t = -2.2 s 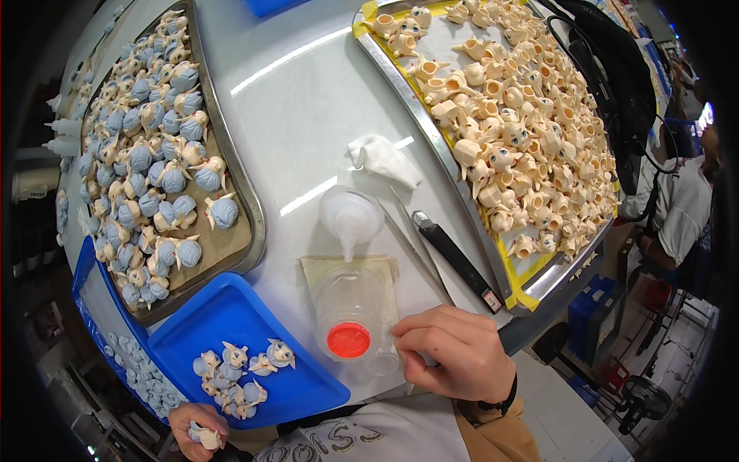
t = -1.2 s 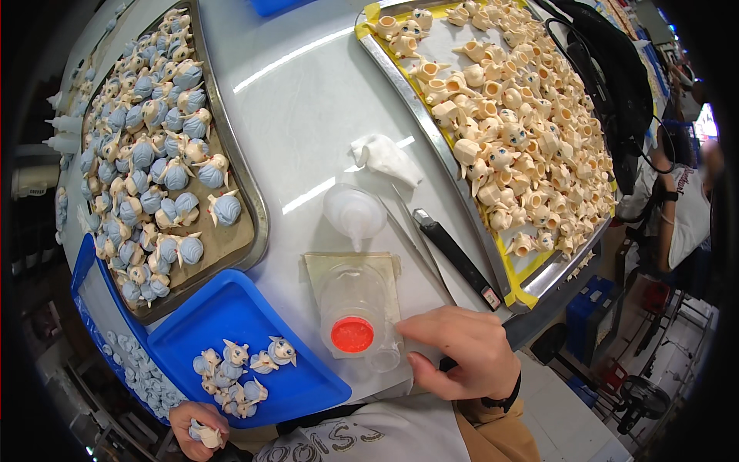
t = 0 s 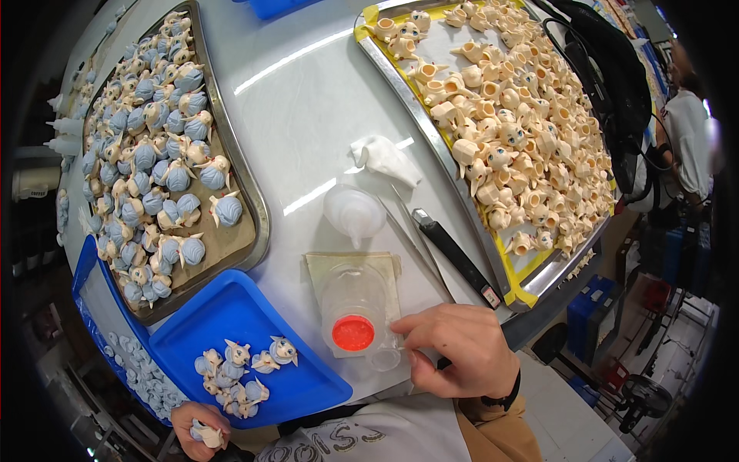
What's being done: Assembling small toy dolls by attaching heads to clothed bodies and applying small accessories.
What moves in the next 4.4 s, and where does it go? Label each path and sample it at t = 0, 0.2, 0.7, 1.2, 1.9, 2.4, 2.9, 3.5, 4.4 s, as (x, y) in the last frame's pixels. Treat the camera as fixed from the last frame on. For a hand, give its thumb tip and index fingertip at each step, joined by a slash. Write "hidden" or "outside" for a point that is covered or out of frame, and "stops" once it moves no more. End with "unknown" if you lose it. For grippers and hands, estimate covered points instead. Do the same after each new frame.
cream doll head with pointed ears: (211, 437) (211, 437) (213, 437) (213, 436) (214, 435) (224, 417) (244, 410) (252, 422) (196, 432)
bunch of light blue doll hair pieces: (196, 431) (197, 432) (198, 431) (197, 431) (198, 430) (207, 423) (225, 420) (233, 431) (186, 436)
metal tweezers: (419, 245) (419, 245) (419, 245) (419, 245) (419, 245) (419, 248) (492, 331) (408, 420) (477, 352)
left hand: (206, 450)/(221, 420) (207, 450)/(221, 419) (209, 450)/(221, 418) (204, 441)/(214, 418) (209, 445)/(215, 419) (227, 424)/(223, 406) (253, 422)/(238, 404) (260, 432)/(245, 413) (190, 448)/(197, 418)
right hand: (418, 352)/(419, 344) (421, 356)/(412, 338) (421, 349)/(406, 333) (420, 350)/(394, 330) (419, 347)/(394, 334) (436, 276)/(448, 258) (501, 295)/(508, 292) (414, 420)/(409, 386) (481, 348)/(480, 342)

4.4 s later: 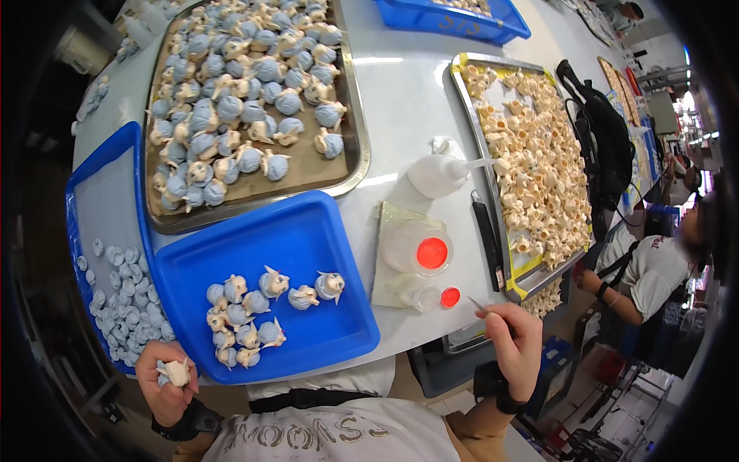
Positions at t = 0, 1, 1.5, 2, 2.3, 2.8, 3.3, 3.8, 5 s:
cream doll head with pointed ears: (178, 372) (185, 390) (188, 391) (188, 392) (188, 392) (189, 393) (190, 394) stops
bunch of light blue doll hair pieces: (163, 374) (169, 380) (170, 381) (171, 382) (171, 382) (171, 382) (172, 384) stops
metal tweezers: (488, 314) (460, 280) stops
left hand: (169, 388)/(179, 358) (185, 412)/(192, 366) (188, 413)/(195, 368) (188, 417)/(196, 371) (189, 417)/(197, 370) (191, 418)/(197, 370) (190, 422)/(198, 373) (191, 418)/(195, 370) (193, 424)/(199, 379)
right hand: (487, 317)/(484, 315) (467, 295)/(467, 287) (466, 294)/(467, 286) (465, 295)/(468, 286) (466, 293)/(471, 285) (465, 294)/(468, 285) (468, 291)/(473, 282) stops

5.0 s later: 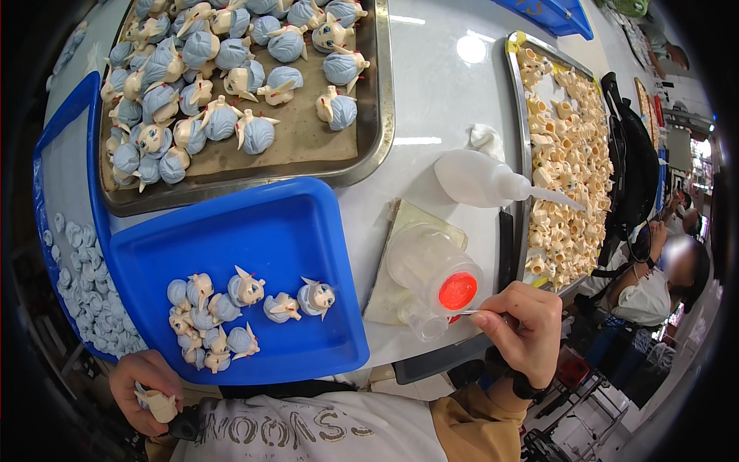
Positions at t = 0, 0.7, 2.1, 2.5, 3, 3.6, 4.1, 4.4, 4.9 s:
cream doll head with pointed ears: (162, 407) (306, 443) (503, 295) (537, 316) (507, 290) (515, 298) (509, 296) (515, 298) (517, 301)
bunch of light blue doll hair pieces: (142, 397) (240, 435) (482, 290) (502, 312) (472, 286) (490, 295) (488, 296) (493, 299) (497, 299)
left hand: (166, 434)/(167, 385) outside/(308, 426) (493, 324)/(478, 286) (515, 370)/(508, 318) (486, 328)/(477, 287) (504, 339)/(497, 292) (503, 335)/(490, 293) (508, 334)/(496, 294) (509, 340)/(497, 297)
right hand: (474, 315)/(485, 312) (474, 312)/(485, 309) (481, 309)/(490, 307) (489, 311)/(496, 303) (494, 304)/(502, 292) (495, 313)/(489, 296) (497, 306)/(489, 291) (505, 309)/(496, 295) (508, 310)/(503, 299)

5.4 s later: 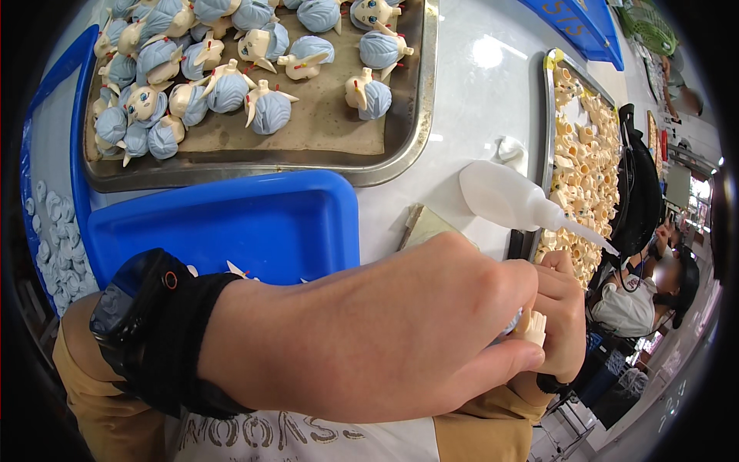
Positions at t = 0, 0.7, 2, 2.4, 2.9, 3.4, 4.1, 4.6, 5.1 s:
cream doll head with pointed ears: (532, 328) (514, 336) (496, 340) (496, 341) (496, 341) (495, 339) (496, 337) (494, 329) outside
bunch of light blue doll hair pieces: (512, 325) (463, 334) (454, 332) (453, 333) (453, 333) (453, 331) (454, 329) (451, 321) outside
metal tweezers: hidden hidden (452, 351) (452, 351) (454, 348) (457, 346) (455, 353) (464, 354) (511, 348)
left hand: (524, 370)/(514, 326) (489, 378)/(503, 327) (501, 371)/(490, 325) (502, 371)/(489, 325) (501, 373)/(490, 325) (495, 373)/(492, 322) (499, 371)/(487, 322) (500, 363)/(482, 316) outside
right hand: (510, 323)/(506, 318) (469, 348)/(474, 333) (448, 356)/(451, 345) (454, 358)/(452, 347) (458, 352)/(460, 341) (462, 352)/(466, 341) (456, 353)/(463, 354) (465, 354)/(470, 356) (501, 352)/(519, 349)

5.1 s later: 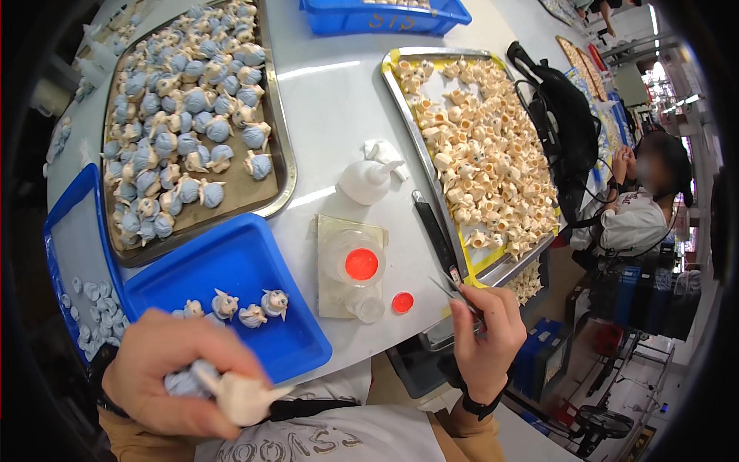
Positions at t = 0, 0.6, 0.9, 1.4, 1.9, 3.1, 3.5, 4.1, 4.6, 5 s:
cream doll head with pointed ears: (245, 398) (130, 415) hidden hidden hidden (221, 408) (228, 409) (393, 312) (381, 310) (382, 311)
bunch of light blue doll hair pieces: (191, 379) hidden hidden hidden hidden (194, 408) (175, 407) (152, 406) (142, 390) (169, 387)
metal tweezers: (456, 296) (469, 260) (408, 244) (419, 255) stops
left hand: (240, 436)/(246, 379) (129, 421)/(136, 409) (132, 393)/(135, 371) (183, 422)/(193, 406) (198, 411)/(209, 400) (208, 417)/(223, 394) (212, 405)/(230, 394) (139, 403)/(154, 364) (135, 398)/(152, 374) (158, 394)/(180, 350)
right hand: (452, 303)/(464, 293) (468, 279)/(477, 266) (417, 267)/(424, 251) (210, 453)/(193, 438) (209, 448)/(197, 434) (236, 414)/(210, 400) (234, 420)/(213, 402) (393, 322)/(405, 303) (386, 320)/(388, 302) (387, 321)/(389, 302)

